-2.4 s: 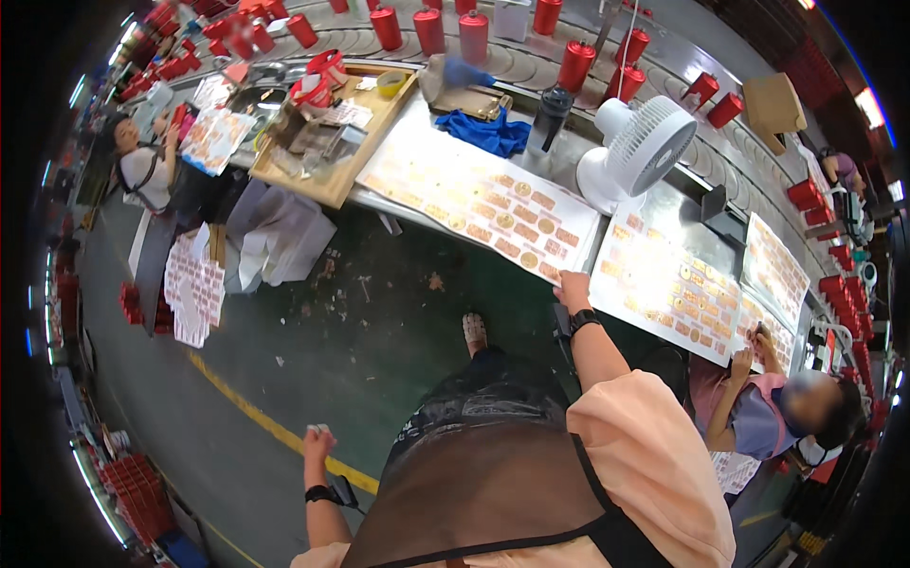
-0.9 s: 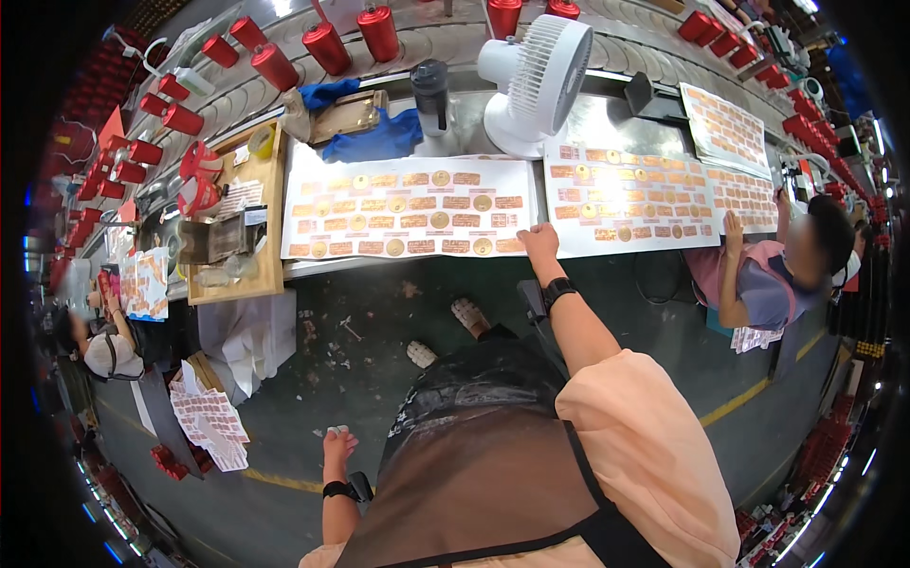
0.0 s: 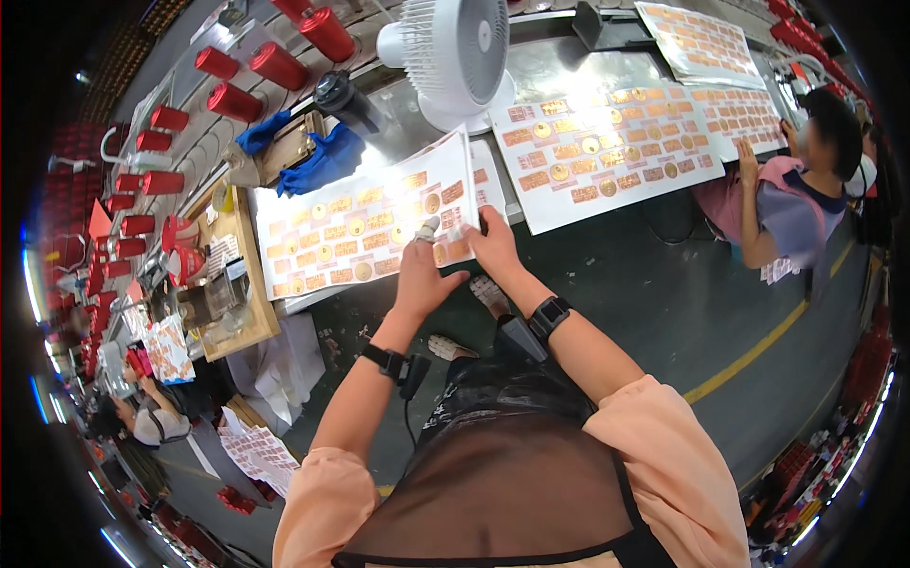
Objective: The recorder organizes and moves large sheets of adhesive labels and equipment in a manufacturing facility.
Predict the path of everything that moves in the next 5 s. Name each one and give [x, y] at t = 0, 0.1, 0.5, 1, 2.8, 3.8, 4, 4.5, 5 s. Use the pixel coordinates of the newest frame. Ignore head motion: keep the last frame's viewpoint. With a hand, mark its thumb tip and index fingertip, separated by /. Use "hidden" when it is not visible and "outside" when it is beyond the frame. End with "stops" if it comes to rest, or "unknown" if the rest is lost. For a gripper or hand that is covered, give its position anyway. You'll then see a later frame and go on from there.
stack of gold label sheets: [367, 223] [358, 225] [371, 226] [375, 232] [500, 359] [722, 428] [749, 451] [768, 463] [799, 428]
left hand: [457, 271]/[430, 229] [462, 256]/[438, 227] [450, 240]/[437, 229] [454, 243]/[438, 228] [387, 377]/[396, 362] [732, 427]/[740, 413] [768, 430]/[772, 425] [806, 433]/[804, 436] [837, 409]/[834, 410]
right hand: [467, 227]/[473, 216] [461, 224]/[463, 218] [502, 229]/[517, 219] [497, 194]/[486, 205] [537, 513]/[541, 491] [687, 554]/[703, 545] [708, 558]/[719, 551] [740, 542]/[745, 540] [793, 509]/[797, 505]

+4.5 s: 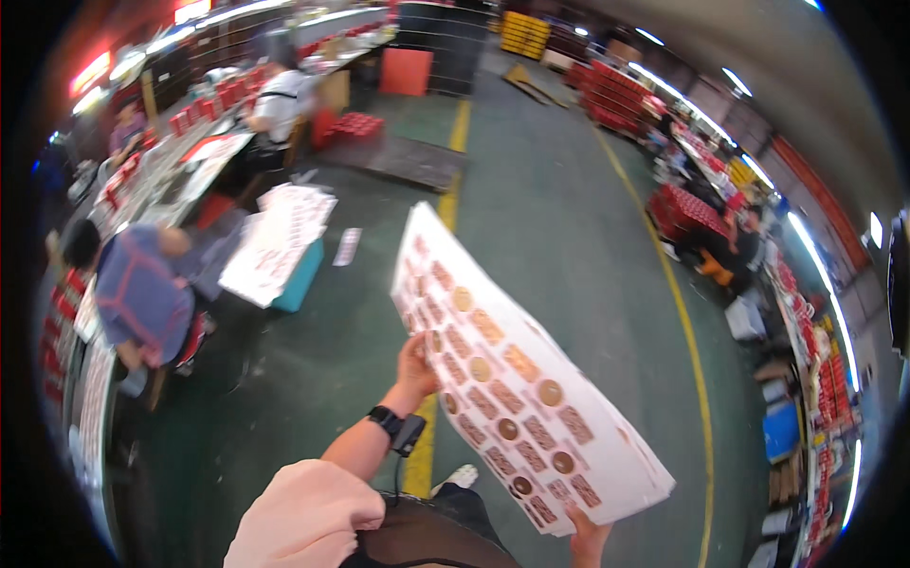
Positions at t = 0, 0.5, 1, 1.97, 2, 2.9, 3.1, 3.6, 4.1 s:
stack of gold label sheets: [512, 383] [554, 262] [597, 168] [603, 136] [603, 135] [590, 83] [587, 81] [586, 76] [591, 70]
left hand: [423, 334]/[447, 330] [469, 232]/[488, 231] [541, 141]/[551, 150] [546, 129]/[548, 133] [548, 127]/[550, 131] unknown
right hand: [573, 507]/[598, 479] [630, 323]/[635, 306] [652, 213]/[658, 212] [652, 136]/[638, 142] [651, 134]/[637, 139] [623, 93]/[615, 96] [620, 90]/[611, 93] [620, 83]/[613, 84] [624, 81]/[617, 81]

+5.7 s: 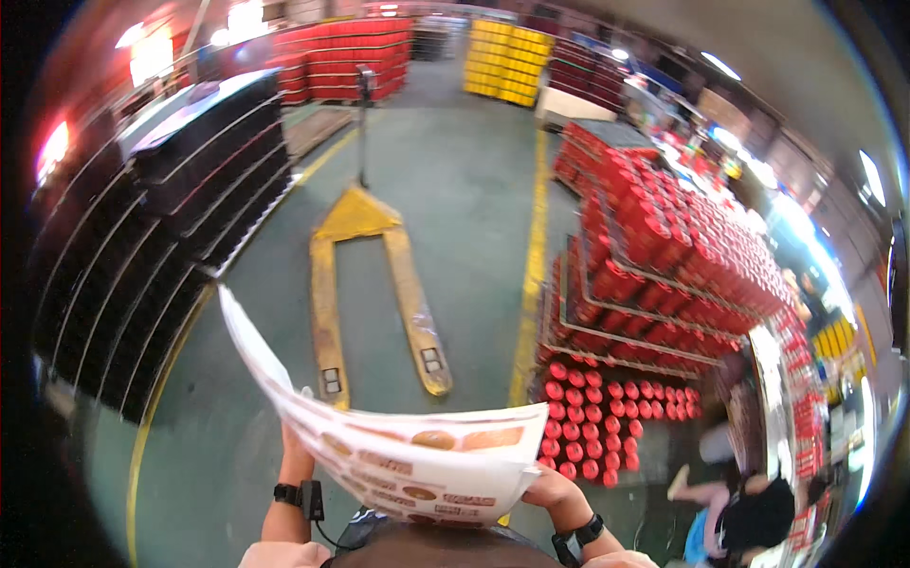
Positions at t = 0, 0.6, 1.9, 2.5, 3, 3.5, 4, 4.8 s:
stack of gold label sheets: [398, 454] [443, 245] [523, 121] [560, 114] [613, 131] [654, 166] [671, 175] [670, 173]
left hand: [302, 409]/[309, 400] [361, 228]/[382, 222] [484, 107]/[493, 114] [530, 96]/[535, 104] [598, 115]/[604, 124] [646, 157]/[647, 166] [667, 176]/[667, 184] [671, 173]/[671, 179]
right hand: [506, 478]/[486, 464] [552, 260]/[535, 264] [552, 126]/[553, 131] [584, 125]/[584, 130] [617, 146]/[619, 152] [655, 163]/[658, 171] [671, 161]/[678, 172] [668, 164]/[671, 174]

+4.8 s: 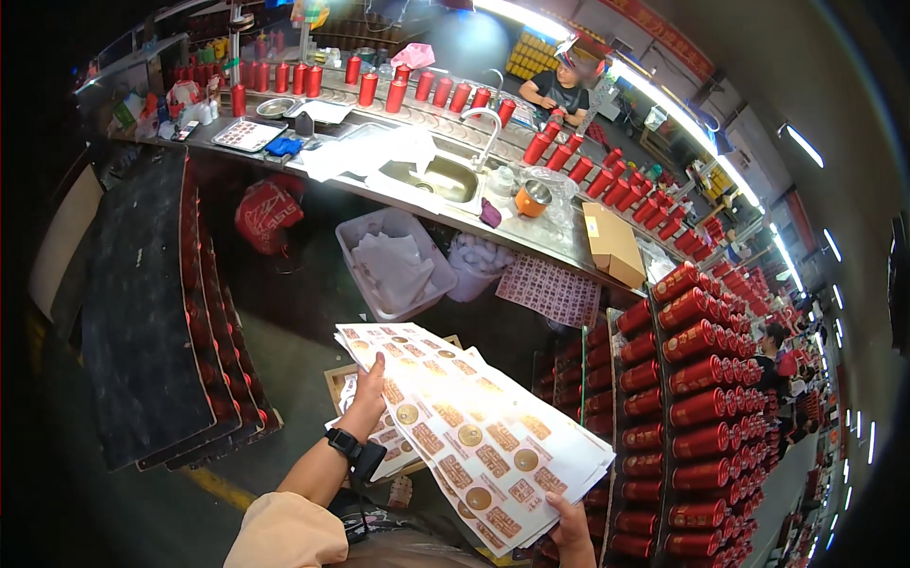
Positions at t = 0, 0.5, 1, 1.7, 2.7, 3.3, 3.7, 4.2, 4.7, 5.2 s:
stack of gold label sheets: [469, 426] [441, 417] [463, 435] [515, 430] [555, 452] [572, 475] [572, 473] [473, 461] [413, 446] [407, 434]
notched gold label sheet: [391, 440] [391, 440] [391, 440] [391, 440] [422, 428] [437, 420] [368, 364] [290, 335] [297, 368] [307, 354]
left hand: [382, 353]/[380, 346] [380, 354]/[373, 343] [381, 383]/[379, 379] [407, 390]/[424, 400] [346, 440]/[331, 429] [383, 439]/[381, 438] [285, 385]/[289, 377] [215, 414]/[215, 402] [228, 445]/[228, 432] [243, 452]/[247, 437]
right hand: [549, 498]/[549, 475] [517, 500]/[522, 480] [540, 506]/[540, 485] [585, 495]/[582, 464] [612, 520]/[623, 501] [629, 537]/[629, 521] [621, 529]/[626, 510] [563, 498]/[556, 478] [492, 434]/[486, 426] [487, 412]/[496, 402]

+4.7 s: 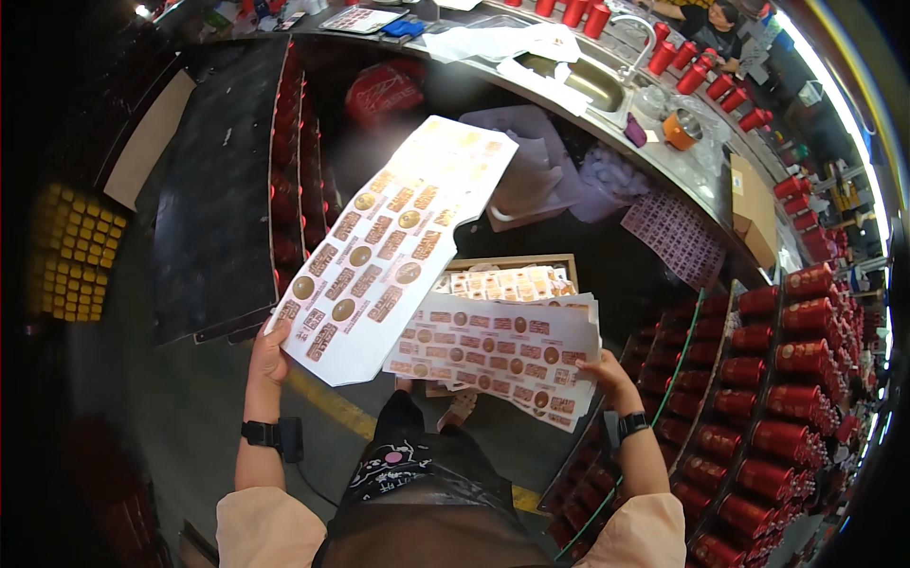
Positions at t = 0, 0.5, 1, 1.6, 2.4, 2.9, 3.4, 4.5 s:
stack of gold label sheets: [491, 352] [489, 337] [496, 326] [500, 339] stops
notched gold label sheet: [387, 244] [407, 228] [466, 223] [509, 397] [527, 426] [545, 411] [546, 217] outside
left hand: [288, 318]/[293, 303] [302, 326]/[312, 311] [332, 307]/[338, 288] [430, 366]/[434, 356] [303, 278]/[308, 277] [299, 309]/[297, 316] [317, 268]/[315, 279] [458, 45]/[471, 59]
right hand: [577, 364]/[574, 354] [578, 338]/[590, 330] [553, 336]/[560, 330] [550, 449]/[562, 432] [561, 472]/[579, 457] [579, 469]/[596, 452] [598, 313]/[602, 318] [551, 103]/[558, 107]

